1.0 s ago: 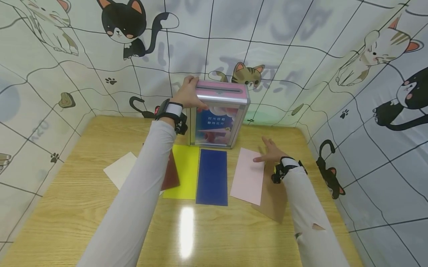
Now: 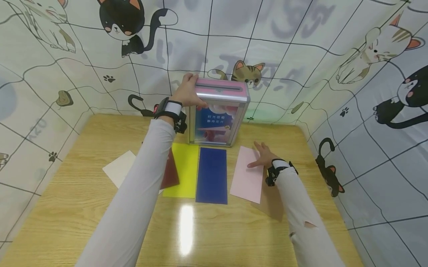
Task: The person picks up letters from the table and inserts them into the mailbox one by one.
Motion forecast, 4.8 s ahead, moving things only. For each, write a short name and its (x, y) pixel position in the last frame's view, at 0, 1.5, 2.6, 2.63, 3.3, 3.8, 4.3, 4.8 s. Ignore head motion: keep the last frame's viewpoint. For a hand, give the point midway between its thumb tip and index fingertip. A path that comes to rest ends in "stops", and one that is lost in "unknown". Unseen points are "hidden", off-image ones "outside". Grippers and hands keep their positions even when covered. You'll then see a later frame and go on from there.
pink envelope: (247, 174) (247, 174) (248, 175) (248, 175) (255, 173) (254, 161) (251, 152) (249, 143)
right hand: (254, 153) (252, 160) (258, 156) (259, 156) (271, 152) (276, 144) (277, 144) (277, 136)

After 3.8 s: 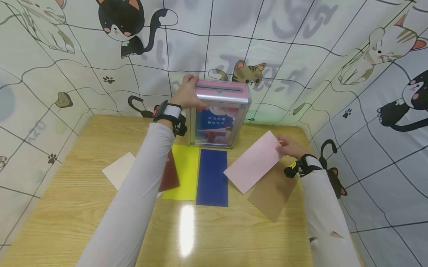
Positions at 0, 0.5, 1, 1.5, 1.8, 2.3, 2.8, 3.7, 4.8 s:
pink envelope: (255, 162) (252, 154) (250, 144) (251, 139) (253, 135) (259, 122) (267, 110) (290, 91) (305, 68)
right hand: (277, 146) (279, 145) (278, 137) (277, 135) (278, 134) (284, 129) (288, 123) (297, 117) (306, 98)

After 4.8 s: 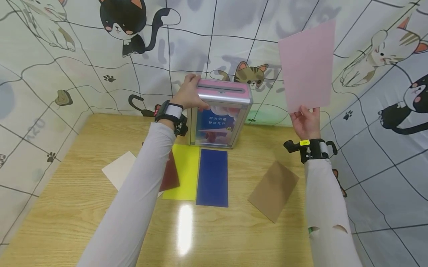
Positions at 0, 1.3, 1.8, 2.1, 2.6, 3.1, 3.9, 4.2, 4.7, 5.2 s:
pink envelope: (308, 69) (303, 54) (300, 55) (300, 51) (295, 48) (287, 53) (274, 62) (271, 64) (267, 64) (265, 64)
right hand: (308, 99) (318, 82) (320, 80) (322, 75) (321, 69) unknown

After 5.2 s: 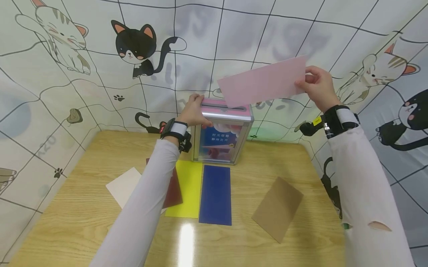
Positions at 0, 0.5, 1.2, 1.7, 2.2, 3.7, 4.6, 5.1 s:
pink envelope: (263, 82) (260, 82) (252, 85) (246, 86) (241, 88) (230, 100) (228, 102) hidden
right hand: (297, 76) (294, 75) (284, 70) (278, 69) (268, 69) (243, 78) (234, 88) (238, 91)

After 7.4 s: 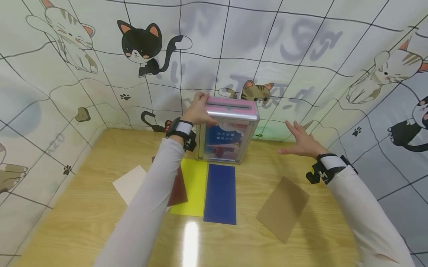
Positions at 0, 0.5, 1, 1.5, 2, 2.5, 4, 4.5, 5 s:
right hand: (285, 136) (290, 148) (292, 156) (293, 159) (293, 165) (292, 170) (290, 188) (288, 192) (289, 195)

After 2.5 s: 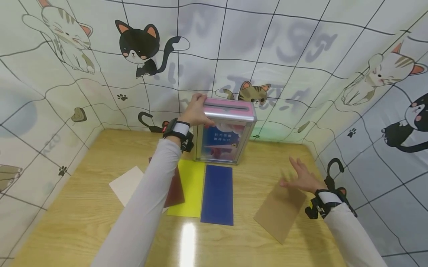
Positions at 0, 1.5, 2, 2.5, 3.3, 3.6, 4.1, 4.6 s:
right hand: (289, 170) (287, 188) (285, 193) (285, 195) (285, 193) (289, 195) unknown

